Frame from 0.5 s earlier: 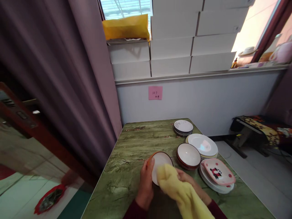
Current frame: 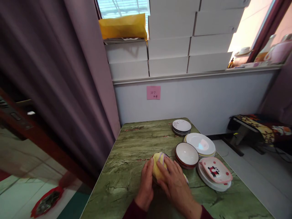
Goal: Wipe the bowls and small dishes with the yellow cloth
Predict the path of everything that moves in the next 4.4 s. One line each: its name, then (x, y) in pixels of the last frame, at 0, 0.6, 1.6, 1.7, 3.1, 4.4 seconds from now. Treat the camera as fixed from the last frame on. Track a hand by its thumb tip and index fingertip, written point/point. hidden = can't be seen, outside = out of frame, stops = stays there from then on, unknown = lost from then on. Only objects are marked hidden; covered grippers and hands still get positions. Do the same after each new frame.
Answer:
yellow cloth: (161, 165) (170, 204) (166, 194) (167, 195) (179, 183) (177, 192)
orange bowl with white inside: (158, 168) (162, 168) (165, 166) (164, 167) (157, 165) (159, 162)
left hand: (153, 160)/(156, 157) (163, 168)/(156, 158) (159, 161)/(162, 159) (159, 160)/(162, 159) (154, 157)/(154, 153) (152, 157)/(152, 153)
right hand: (162, 177)/(156, 163) (163, 182)/(158, 175) (164, 171)/(160, 165) (166, 178)/(159, 173) (171, 168)/(163, 161) (171, 183)/(161, 175)

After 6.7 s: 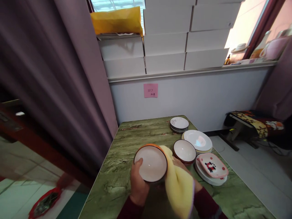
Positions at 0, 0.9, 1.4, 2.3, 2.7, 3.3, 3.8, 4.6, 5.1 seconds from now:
yellow cloth: (178, 184) (158, 167) (163, 177) (166, 179) (169, 175) (169, 161) (172, 164) (155, 188) (159, 182)
orange bowl with white inside: (151, 163) (147, 161) (154, 164) (159, 168) (163, 167) (159, 167) (160, 166) (138, 160) (126, 143)
left hand: (141, 158)/(142, 153) (146, 160)/(145, 154) (155, 163)/(154, 158) (160, 175)/(163, 158) (164, 176)/(152, 154) (163, 175)/(157, 153) (163, 172)/(150, 150) (135, 158)/(137, 155) (123, 142)/(125, 143)
right hand: (167, 158)/(164, 158) (163, 161)/(166, 152) (164, 159)/(169, 146) (166, 166)/(163, 156) (167, 161)/(164, 156) (169, 161)/(166, 151) (167, 162)/(168, 153) (160, 182)/(156, 183) unknown

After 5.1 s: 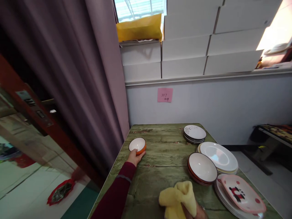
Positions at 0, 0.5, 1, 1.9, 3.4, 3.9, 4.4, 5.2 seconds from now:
yellow cloth: (172, 198) (176, 193) (176, 191) (175, 195) (194, 176) (162, 187) (169, 174) (201, 212)
orange bowl with white inside: (137, 146) (139, 139) (138, 139) (142, 136) stops
orange bowl with white inside: (202, 167) (202, 167) (202, 167) (202, 167) (155, 174) (159, 177) (164, 182) (167, 181)
left hand: (135, 145)/(136, 146) (137, 138)/(138, 139) (135, 140)/(135, 140) (182, 149)/(178, 155) (149, 166)/(150, 163) unknown

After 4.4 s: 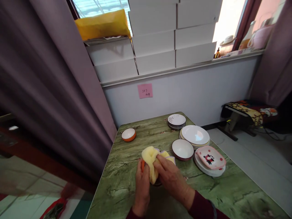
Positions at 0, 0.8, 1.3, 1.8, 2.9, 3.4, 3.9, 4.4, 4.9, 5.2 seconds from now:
yellow cloth: (154, 161) (177, 180) (160, 158) (169, 184) (165, 196) (166, 155) (166, 187) (164, 158) (165, 185) (165, 154)
orange bowl with white inside: (149, 168) (152, 167) (154, 166) (151, 161) (159, 164) (161, 168) (159, 160) (158, 168) (159, 161) (159, 165)
right hand: (160, 170)/(153, 163) (181, 168)/(168, 163) (166, 180)/(159, 162) (171, 174)/(163, 171) (160, 168)/(158, 166) (176, 162)/(165, 151) (163, 162)/(164, 155) (173, 164)/(161, 155) (165, 159)/(166, 154) (172, 160)/(165, 149)

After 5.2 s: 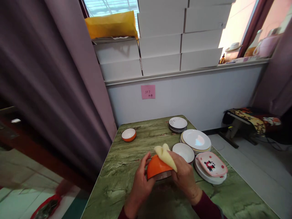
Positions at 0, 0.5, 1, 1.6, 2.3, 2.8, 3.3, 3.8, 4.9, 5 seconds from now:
yellow cloth: (166, 157) (170, 155) (169, 196) (168, 163) (178, 178) (166, 171) (169, 183) (166, 166) hidden hidden
orange bowl with white inside: (160, 168) (158, 169) (157, 166) (155, 170) (156, 172) (155, 169) (159, 173) (160, 172) (153, 172) (157, 174)
left hand: (158, 174)/(152, 154) (151, 168)/(142, 152) (148, 161)/(149, 156) (156, 164)/(153, 160) (147, 164)/(149, 162) (156, 163)/(157, 159) (155, 165)/(154, 161) (154, 164)/(158, 161) (152, 163)/(148, 158) (155, 164)/(151, 159)
right hand: (173, 164)/(167, 152) (169, 161)/(168, 152) (164, 165)/(162, 160) (163, 178)/(154, 170) (183, 159)/(178, 156) (160, 175)/(159, 168) (179, 197)/(177, 196) (163, 184)/(158, 170) unknown

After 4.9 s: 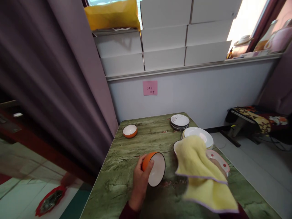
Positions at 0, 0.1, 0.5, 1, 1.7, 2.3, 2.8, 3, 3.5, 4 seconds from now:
yellow cloth: hidden hidden (168, 175) (171, 164) (173, 171) (174, 161) (171, 175) (176, 166) (175, 158) (171, 176)
orange bowl with white inside: (154, 168) (157, 171) (159, 172) (162, 170) (165, 164) (161, 168) (165, 165) (166, 164) (163, 168) (164, 165)
left hand: (153, 160)/(149, 155) (156, 161)/(152, 156) (166, 171)/(163, 162) (166, 176)/(156, 154) (160, 173)/(155, 154) (163, 174)/(156, 157) unknown

